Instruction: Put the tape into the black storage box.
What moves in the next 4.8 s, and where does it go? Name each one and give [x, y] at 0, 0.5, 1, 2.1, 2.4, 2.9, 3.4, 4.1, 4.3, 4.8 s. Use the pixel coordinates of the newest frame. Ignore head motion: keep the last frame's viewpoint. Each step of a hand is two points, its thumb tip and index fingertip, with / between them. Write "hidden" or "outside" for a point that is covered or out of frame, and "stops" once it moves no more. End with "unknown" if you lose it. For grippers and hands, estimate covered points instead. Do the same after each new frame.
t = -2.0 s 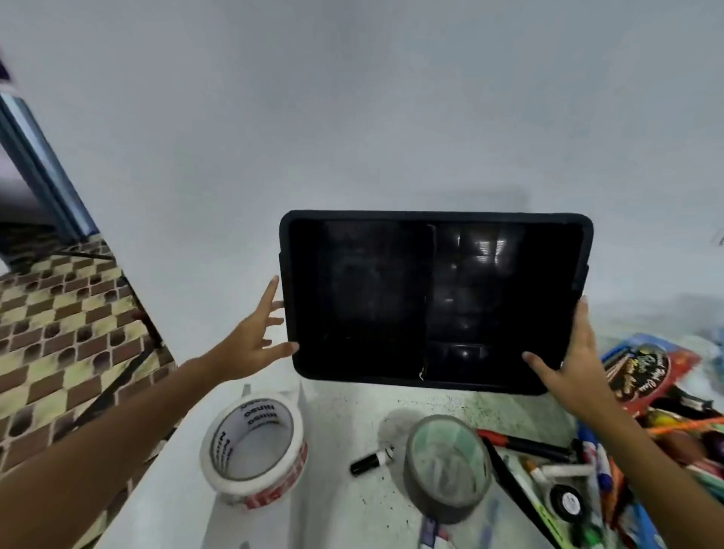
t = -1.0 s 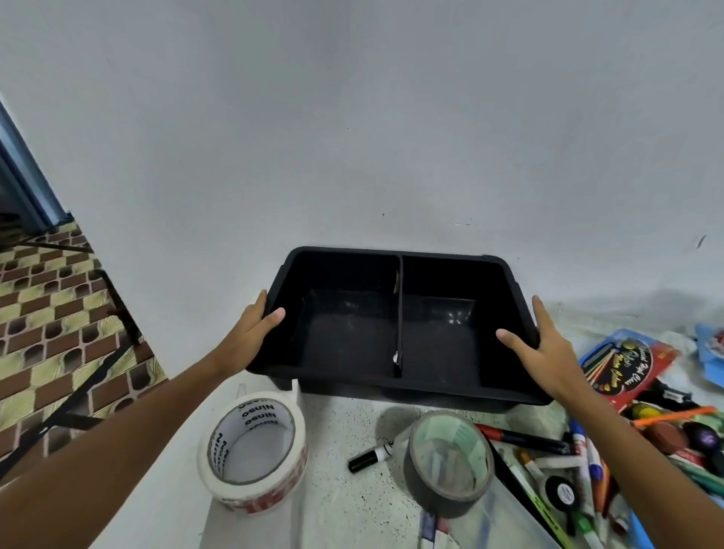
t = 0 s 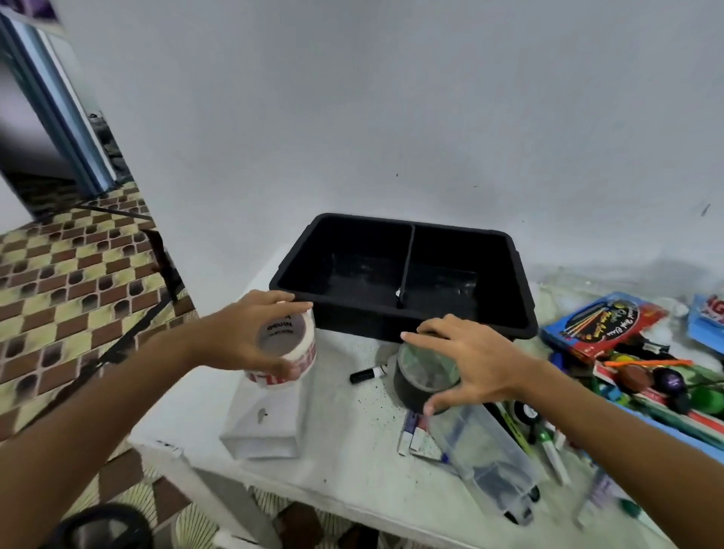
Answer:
white tape roll with red print: [281, 345] [284, 318] [325, 235] [346, 264] [342, 258] [348, 251] stops
black tape roll: [425, 376] [420, 349] [383, 230] [382, 256] [387, 251] stops
white tape roll with red print: [713, 310] [713, 310] [713, 310] [713, 310] [713, 310] [713, 310] outside [723, 328] outside outside
left hand: [297, 372]/[313, 303] [300, 337]/[316, 276] [332, 249]/[350, 205] [344, 276]/[365, 240] [355, 263]/[371, 231] [589, 288]/[603, 256] outside outside outside outside
right hand: [423, 408]/[402, 330] [413, 380]/[402, 299] [366, 249]/[384, 192] [380, 274]/[380, 247] [405, 249]/[412, 226] [688, 331]/[699, 294] outside outside outside outside

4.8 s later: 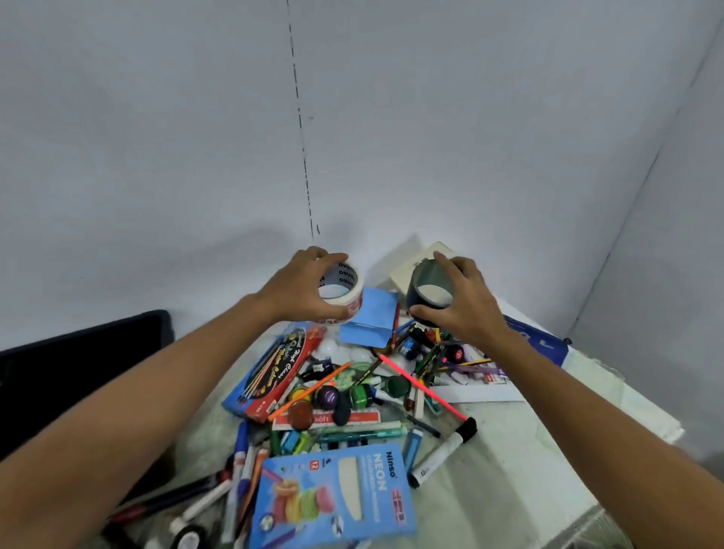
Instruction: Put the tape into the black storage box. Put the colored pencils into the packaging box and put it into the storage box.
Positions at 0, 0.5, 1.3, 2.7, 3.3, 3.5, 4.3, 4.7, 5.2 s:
white tape roll with red print: [338, 291] [101, 360] outside outside outside stops
black tape roll: [431, 291] [186, 350] outside outside outside stops
blue-edged cardboard pencil tray: [370, 317] [370, 317] [370, 317] [370, 317] [370, 317] [363, 313] [365, 300] [366, 262] [342, 296]
left hand: [352, 311]/[347, 254] [105, 391]/[101, 298] outside outside [231, 388]/[239, 329] [305, 373]/[303, 323] [337, 340]/[329, 280] [357, 314]/[333, 243] [339, 347]/[310, 276]
right hand: [414, 308]/[437, 253] [178, 364]/[180, 291] outside outside [275, 359]/[280, 324] [346, 344]/[346, 314] [366, 300]/[364, 294] [395, 236]/[389, 238] [387, 268]/[386, 275]

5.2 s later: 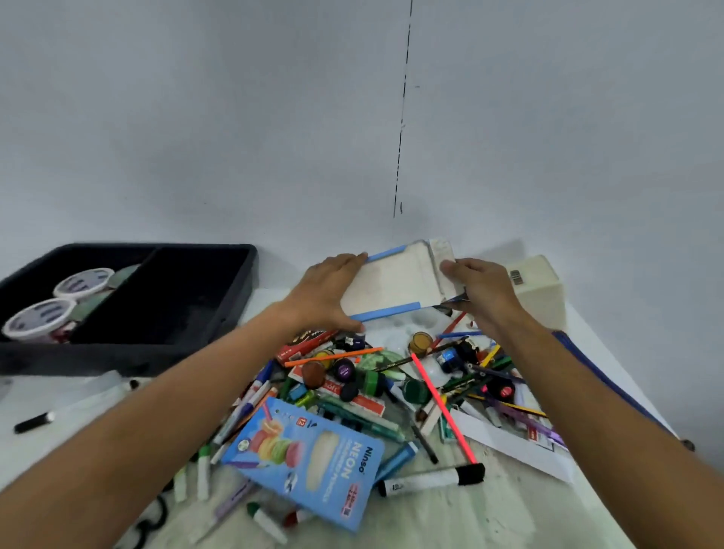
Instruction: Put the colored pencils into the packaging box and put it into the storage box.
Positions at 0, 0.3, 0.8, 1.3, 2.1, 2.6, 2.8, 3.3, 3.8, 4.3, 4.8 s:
blue-edged cardboard pencil tray: [396, 281] [369, 294] [369, 303] [367, 307] [369, 305] [367, 357] [380, 368] outside [421, 543] [436, 533] [444, 524]
blue Ninso neon pencil box: [305, 458] [305, 458] [305, 458] [305, 458] [305, 458] [305, 458] [321, 463] [300, 441] [286, 450] [292, 441] [292, 441]
pink, orange and red colored pencils: [442, 408] [442, 408] [442, 408] [442, 408] [442, 408] [442, 408] [442, 408] [442, 408] [442, 408] [442, 408] [425, 385]
left hand: [367, 328]/[364, 251] [340, 331]/[343, 267] [338, 328]/[346, 279] [346, 331]/[351, 308] [338, 341]/[334, 279] [344, 422]/[325, 311] [313, 497]/[315, 395] [300, 488]/[294, 416] [350, 530]/[351, 442] outside/[408, 489] [409, 425]/[402, 410]
right hand: [442, 265]/[439, 272] [414, 281]/[416, 289] [404, 285]/[412, 297] [404, 292]/[413, 284] [408, 287]/[427, 249] [384, 411]/[379, 309] [406, 440]/[397, 330] outside/[389, 500] outside/[423, 489] outside/[426, 468] [449, 414]/[457, 422]

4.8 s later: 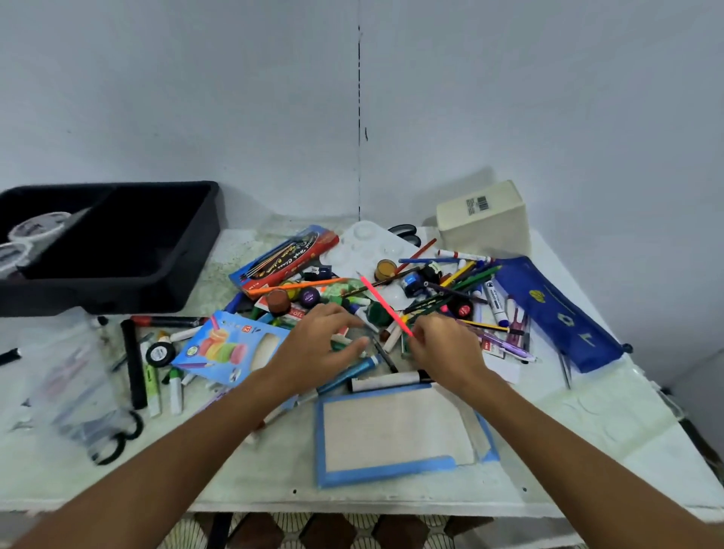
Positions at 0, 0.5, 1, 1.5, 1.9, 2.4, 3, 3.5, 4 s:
pink, orange and red colored pencils: [387, 307] [256, 250] [199, 268] [247, 239] [301, 243] [320, 254] [312, 236] [330, 241] [327, 249]
left hand: [366, 338]/[362, 327] [263, 239]/[274, 242] [206, 254]/[221, 258] [253, 222]/[271, 234] [309, 231]/[323, 244] [329, 245]/[342, 254] [319, 223]/[338, 230] [336, 232]/[351, 239] [339, 249]/[349, 250]
right hand: [409, 331]/[417, 338] [319, 266]/[320, 266] [320, 281]/[316, 283] [311, 244]/[306, 242] [367, 177]/[369, 180] [420, 260]/[404, 260] [364, 194]/[364, 189] [406, 243]/[402, 242] [415, 270]/[411, 270]

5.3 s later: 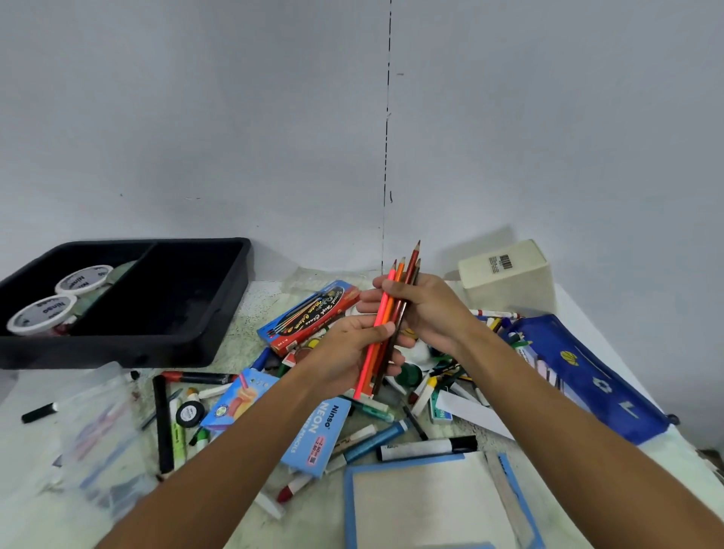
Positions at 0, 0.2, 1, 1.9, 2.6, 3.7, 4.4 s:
pink, orange and red colored pencils: [387, 323] [396, 299] [399, 328] [415, 443] [425, 496] [425, 520] [443, 537]
left hand: [396, 326]/[409, 332] [367, 302]/[397, 326] [406, 383]/[410, 387] [351, 475]/[349, 434] outside/[349, 484] outside/[352, 480] [410, 390]/[400, 376]
right hand: [381, 285]/[372, 286] [399, 263]/[389, 262] [387, 310]/[377, 303] [413, 466]/[410, 479] [416, 518]/[416, 512] [416, 506]/[403, 513] [462, 355]/[455, 345]

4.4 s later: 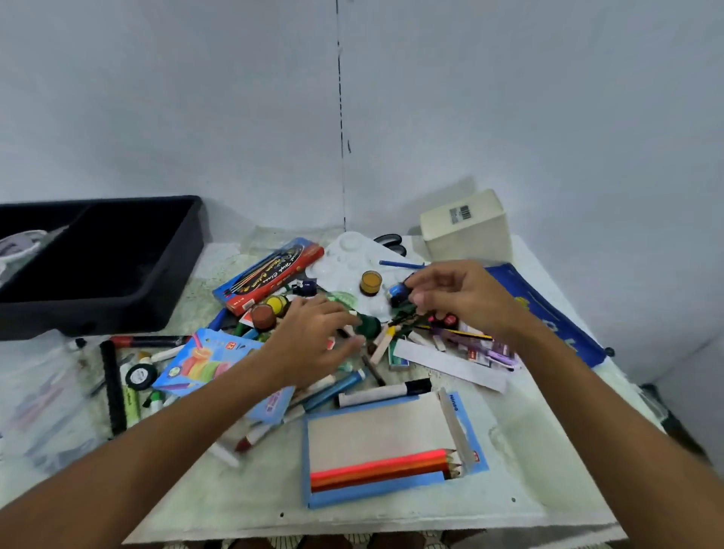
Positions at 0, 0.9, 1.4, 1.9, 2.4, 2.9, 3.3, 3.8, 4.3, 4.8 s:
blue and dark colored pencils: [402, 265] [450, 236] [530, 291] [481, 285] [525, 315] [486, 294] [512, 300] [536, 318] [497, 305] [443, 260]
left hand: [365, 336]/[357, 325] [408, 250]/[416, 246] [427, 296]/[427, 294] [436, 299]/[428, 294] [474, 291]/[462, 286] [490, 253]/[489, 254] [476, 267]/[471, 278] [462, 289]/[463, 285] [435, 260]/[447, 251] [383, 250]/[396, 264]
right hand: [415, 300]/[408, 290] [446, 238]/[439, 246] [519, 272]/[499, 268] [485, 264]/[469, 263] [525, 290]/[509, 285] [484, 274]/[469, 274] [505, 276]/[492, 275] [534, 297]/[518, 294] [496, 285]/[483, 284] [445, 234]/[436, 231]

